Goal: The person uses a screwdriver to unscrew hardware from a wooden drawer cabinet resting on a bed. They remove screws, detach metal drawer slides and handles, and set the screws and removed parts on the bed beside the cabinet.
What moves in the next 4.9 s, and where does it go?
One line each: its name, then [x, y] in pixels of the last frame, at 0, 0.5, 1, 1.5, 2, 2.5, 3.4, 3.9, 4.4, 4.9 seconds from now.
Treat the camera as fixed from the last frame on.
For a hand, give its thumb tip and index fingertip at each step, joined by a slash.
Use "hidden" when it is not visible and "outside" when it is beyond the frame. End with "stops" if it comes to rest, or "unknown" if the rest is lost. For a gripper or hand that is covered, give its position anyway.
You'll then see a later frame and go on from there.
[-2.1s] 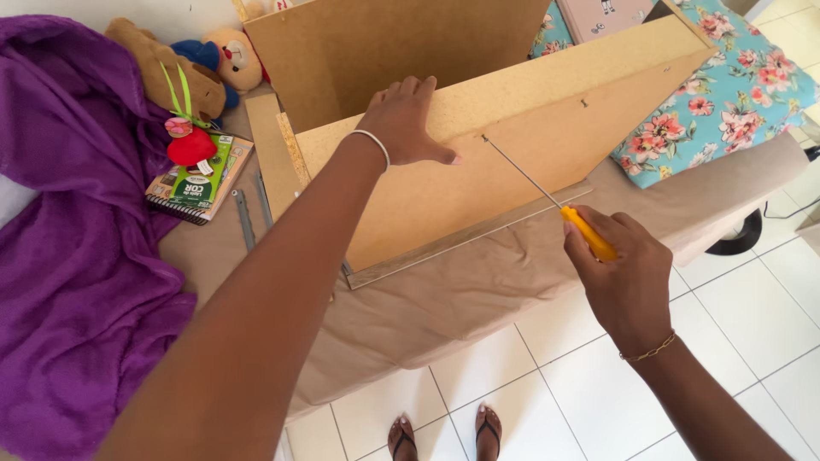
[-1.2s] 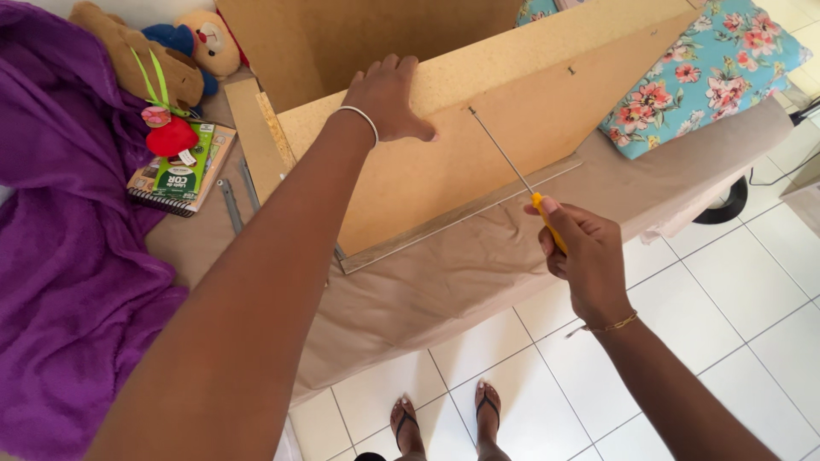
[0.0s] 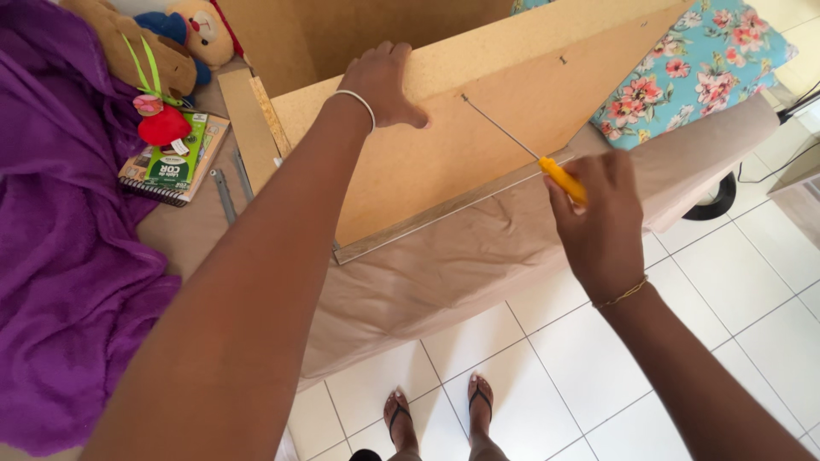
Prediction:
yellow-handled screwdriver: [537, 159] [531, 167] [524, 172] [520, 176] [526, 173] [529, 161] [526, 168] [523, 168] stops
right hand: [548, 180]/[569, 179] [550, 175]/[555, 190] [542, 173]/[525, 199] [534, 177]/[526, 201] [540, 172]/[533, 196] [534, 173]/[551, 182] [536, 171]/[541, 190] [536, 177]/[539, 197] [542, 165]/[526, 194] [533, 167]/[528, 197]

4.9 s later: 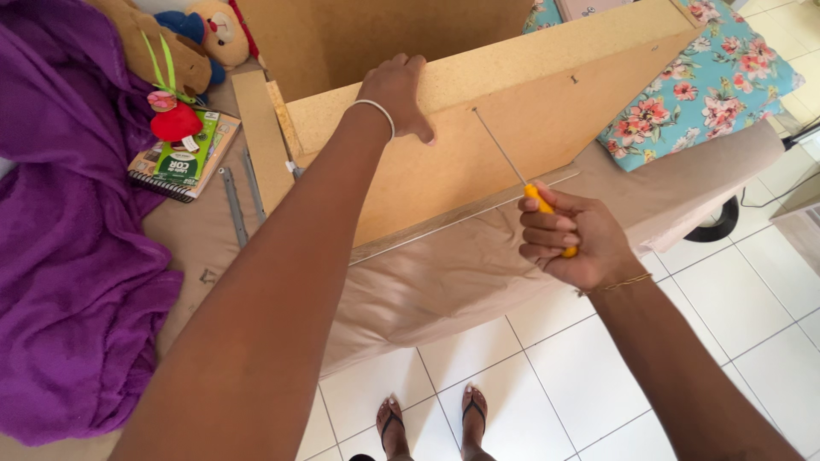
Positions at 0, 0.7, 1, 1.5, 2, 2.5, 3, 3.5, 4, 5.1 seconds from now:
yellow-handled screwdriver: [525, 184] [520, 191] [533, 178] [520, 190] [526, 186] [626, 180] [614, 161] [605, 160] stops
left hand: [428, 144]/[420, 70] [426, 145]/[418, 74] [427, 145]/[419, 77] [427, 144]/[419, 72] [430, 145]/[420, 73] [419, 151]/[411, 69] [474, 126]/[451, 48] [473, 128]/[448, 52] [470, 129]/[448, 60] [472, 126]/[449, 59]
right hand: [539, 182]/[532, 211] [536, 186]/[530, 218] [532, 185]/[545, 210] [534, 183]/[530, 223] [535, 168]/[543, 211] [619, 192]/[617, 207] [618, 182]/[626, 156] [610, 180]/[616, 154] stops

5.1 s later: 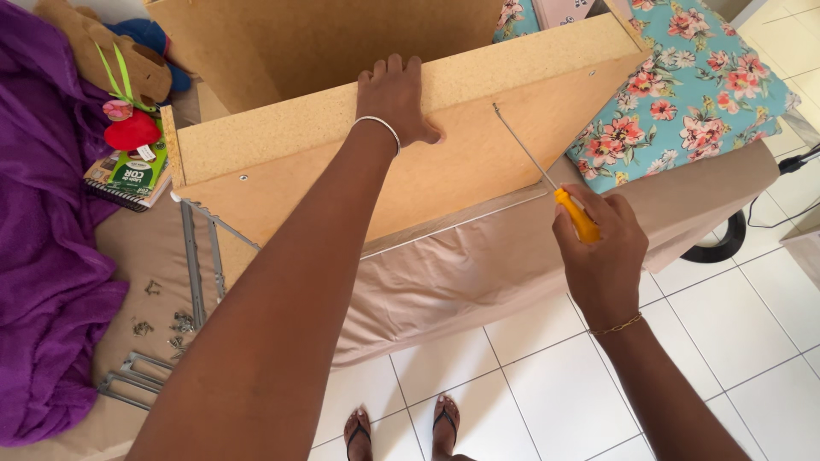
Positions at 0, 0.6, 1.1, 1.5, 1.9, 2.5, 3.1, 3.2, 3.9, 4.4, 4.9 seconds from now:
yellow-handled screwdriver: [556, 188] [553, 189] [539, 195] [553, 184] [574, 174] [570, 175] [562, 180] [561, 181] [553, 188] [571, 185] [575, 179]
right hand: [561, 210]/[567, 185] [557, 212]/[564, 188] [542, 219]/[552, 193] [575, 190]/[561, 200] [587, 176]/[599, 185] [579, 178]/[591, 203] [564, 184]/[567, 204] [563, 185]/[568, 201] [565, 175]/[558, 211] [567, 184]/[580, 196] [566, 198]/[583, 203]

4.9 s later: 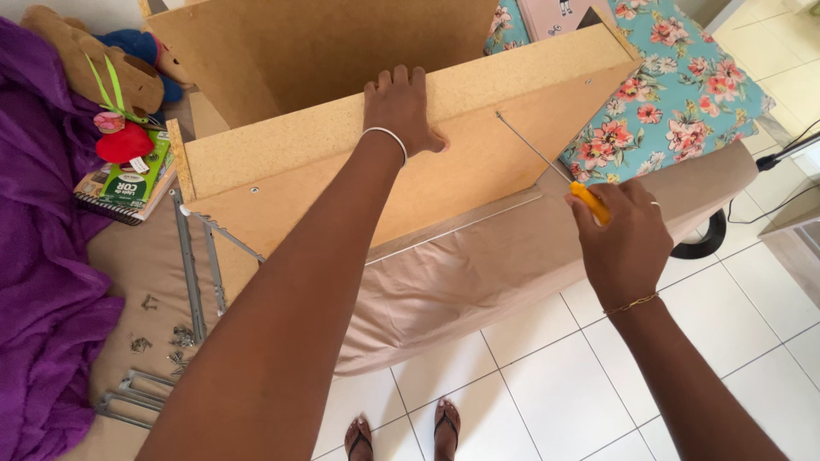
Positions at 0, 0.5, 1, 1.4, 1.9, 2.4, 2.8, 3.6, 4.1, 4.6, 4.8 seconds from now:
yellow-handled screwdriver: [570, 182] [554, 191] [553, 193] [554, 192] [558, 185] [551, 182] [540, 184] [533, 184] [536, 191] [521, 192] [529, 177]
left hand: [441, 149]/[415, 73] [441, 147]/[414, 71] [441, 149]/[415, 73] [442, 150]/[416, 72] [441, 148]/[414, 70] [438, 149]/[411, 74] [435, 151]/[410, 77] [436, 151]/[410, 75] [434, 148]/[408, 72] [427, 150]/[402, 69] [425, 167]/[405, 92]
right hand: [563, 200]/[578, 205] [553, 211]/[565, 212] [580, 184]/[555, 213] [577, 189]/[553, 217] [582, 183]/[561, 208] [547, 193]/[566, 199] [552, 189]/[543, 215] [535, 192]/[544, 232] [548, 177]/[556, 218] [538, 184]/[525, 220] [530, 174]/[539, 212]

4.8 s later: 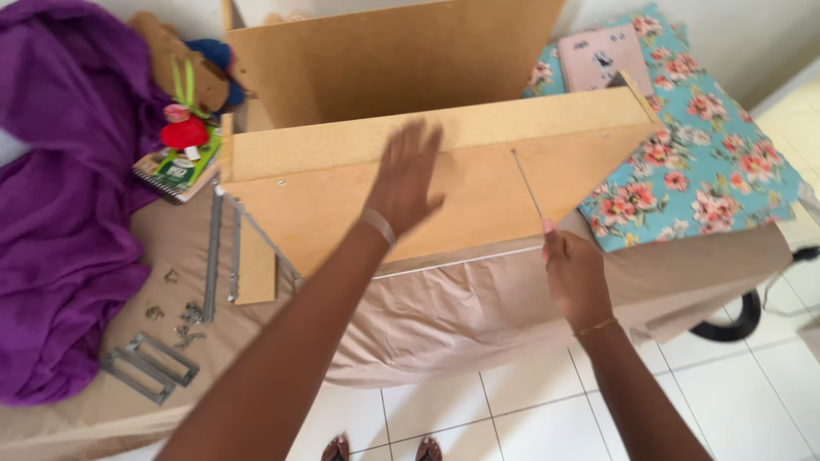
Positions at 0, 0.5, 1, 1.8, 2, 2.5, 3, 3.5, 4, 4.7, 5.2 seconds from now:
yellow-handled screwdriver: [543, 222] [560, 240] [351, 376] [232, 442] [218, 426] [194, 392] [229, 276] [274, 306] [295, 286] [283, 181] [279, 198]
small silver screw: hidden hidden hidden hidden [240, 292] [226, 283] [246, 300] [298, 337] [314, 317] [322, 196] [312, 181]
left hand: [445, 196]/[437, 124] [330, 351]/[332, 307] [358, 416]/[340, 366] outside [227, 455]/[237, 449] [206, 409]/[217, 408] [246, 293]/[263, 298] [296, 329]/[307, 339] [308, 309]/[316, 316] [301, 197]/[311, 197] [288, 209]/[306, 207]
right hand: [544, 218]/[549, 257] [575, 241]/[564, 269] [357, 385]/[361, 381] [255, 294]/[250, 287] [241, 293]/[238, 285] [227, 287]/[229, 281] [254, 305]/[267, 264] [310, 344]/[308, 328] [327, 322]/[324, 308] [327, 194]/[331, 188] [319, 181]/[318, 175]

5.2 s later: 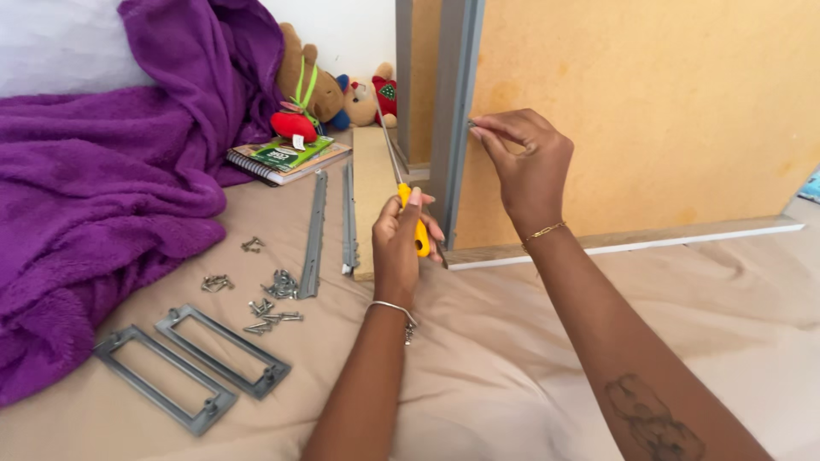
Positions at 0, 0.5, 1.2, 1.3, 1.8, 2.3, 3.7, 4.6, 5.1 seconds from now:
yellow-handled screwdriver: [401, 182] [403, 187] [405, 187] [406, 188] [410, 189] [406, 181] [550, 159] [526, 161] [530, 153]
left hand: [413, 191]/[429, 202] [413, 195]/[431, 206] [416, 197]/[433, 207] [418, 197]/[435, 208] [422, 197]/[438, 207] [414, 195]/[432, 193] [482, 236]/[438, 177] [483, 50]/[446, 45] [480, 69]/[435, 69]
right hand: [474, 129]/[477, 117] [475, 128]/[478, 117] [472, 120]/[486, 126] [475, 116]/[485, 121] [479, 110]/[480, 138] [436, 196]/[452, 218] [569, 182]/[568, 159] [556, 188]/[530, 145] [538, 176]/[585, 169]

